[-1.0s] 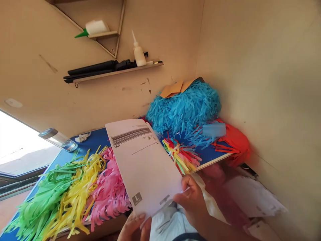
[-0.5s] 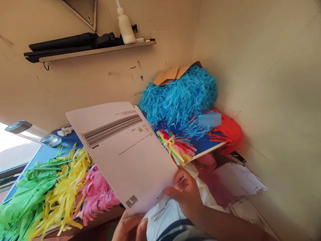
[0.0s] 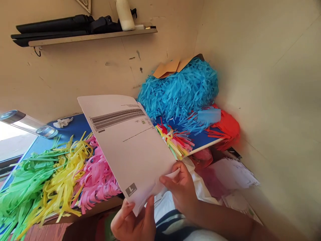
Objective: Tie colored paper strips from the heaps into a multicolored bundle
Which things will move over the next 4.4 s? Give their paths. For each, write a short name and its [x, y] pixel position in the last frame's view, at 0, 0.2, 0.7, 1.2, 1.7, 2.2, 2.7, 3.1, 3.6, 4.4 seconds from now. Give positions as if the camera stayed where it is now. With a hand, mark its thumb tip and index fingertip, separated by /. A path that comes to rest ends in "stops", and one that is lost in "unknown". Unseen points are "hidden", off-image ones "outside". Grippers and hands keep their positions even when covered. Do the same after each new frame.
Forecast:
white printed tassel package: [130, 147] [124, 145] [110, 137] [135, 148] [167, 178] [170, 179] [163, 188] [164, 196] [164, 196] [163, 179]
left hand: [149, 195]/[129, 208] [152, 190]/[127, 204] [152, 189]/[122, 200] [139, 190]/[128, 181] [145, 192]/[147, 197] [154, 177]/[158, 171] [145, 179]/[151, 174] [153, 184]/[158, 180] [150, 180]/[154, 182] [138, 169]/[140, 165]
right hand: [162, 179]/[173, 174] [161, 179]/[171, 175] [159, 179]/[168, 173] [167, 177]/[167, 184] unknown

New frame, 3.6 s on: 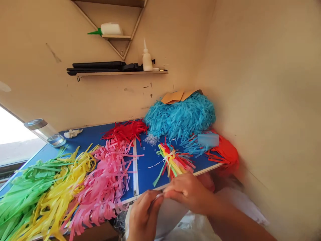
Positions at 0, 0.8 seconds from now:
white printed tassel package: [170, 214] [168, 198]
left hand: [157, 196]/[159, 200] [145, 184]/[145, 182]
right hand: [166, 193]/[165, 197] [176, 172]/[190, 178]

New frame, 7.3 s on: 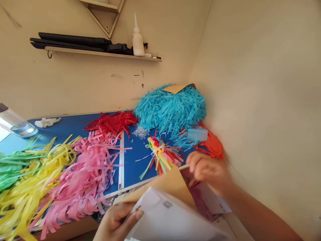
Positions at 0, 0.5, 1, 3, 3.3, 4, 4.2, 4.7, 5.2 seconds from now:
white printed tassel package: [173, 220] [169, 187] [172, 184] hidden hidden [120, 188] [137, 155] [134, 147] [129, 139]
brown paper envelope: [163, 187] [155, 164] [157, 166] [122, 181] [109, 146] [106, 146] stops
left hand: [144, 209]/[143, 222] [147, 196]/[149, 206] [151, 197]/[152, 201] unknown
right hand: [200, 174]/[200, 178] [153, 199]/[156, 199] [157, 195]/[158, 198] [134, 176]/[130, 175] [122, 142]/[124, 142] [135, 176]/[132, 167] [145, 152]/[146, 143] [143, 143]/[141, 142] [132, 154]/[134, 134]

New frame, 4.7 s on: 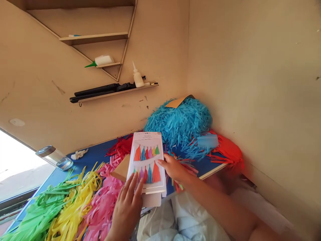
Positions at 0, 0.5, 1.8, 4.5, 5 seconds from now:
white printed tassel package: [148, 165] [142, 159] [156, 157] [184, 194] [178, 193]
multicolored paper strip bundle: [185, 167] [185, 167] [209, 185] hidden hidden
left hand: [137, 193]/[144, 179] [132, 179]/[141, 166] [170, 164]/[175, 154] [159, 175]/[160, 178] [155, 178]/[155, 180]
right hand: [155, 160]/[154, 159] [146, 172]/[145, 154] [196, 175]/[186, 163] unknown

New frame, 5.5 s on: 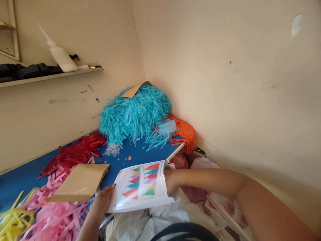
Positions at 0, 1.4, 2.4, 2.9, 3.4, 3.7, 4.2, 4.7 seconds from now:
white printed tassel package: [140, 185] [138, 182] [141, 185] [146, 190] [150, 194] [147, 199] [129, 182] [119, 206]
multicolored paper strip bundle: hidden [165, 167] [169, 170] hidden hidden hidden [141, 150] [113, 196]
right hand: [152, 190]/[143, 181] [176, 185]/[172, 184] [174, 163]/[169, 161] unknown

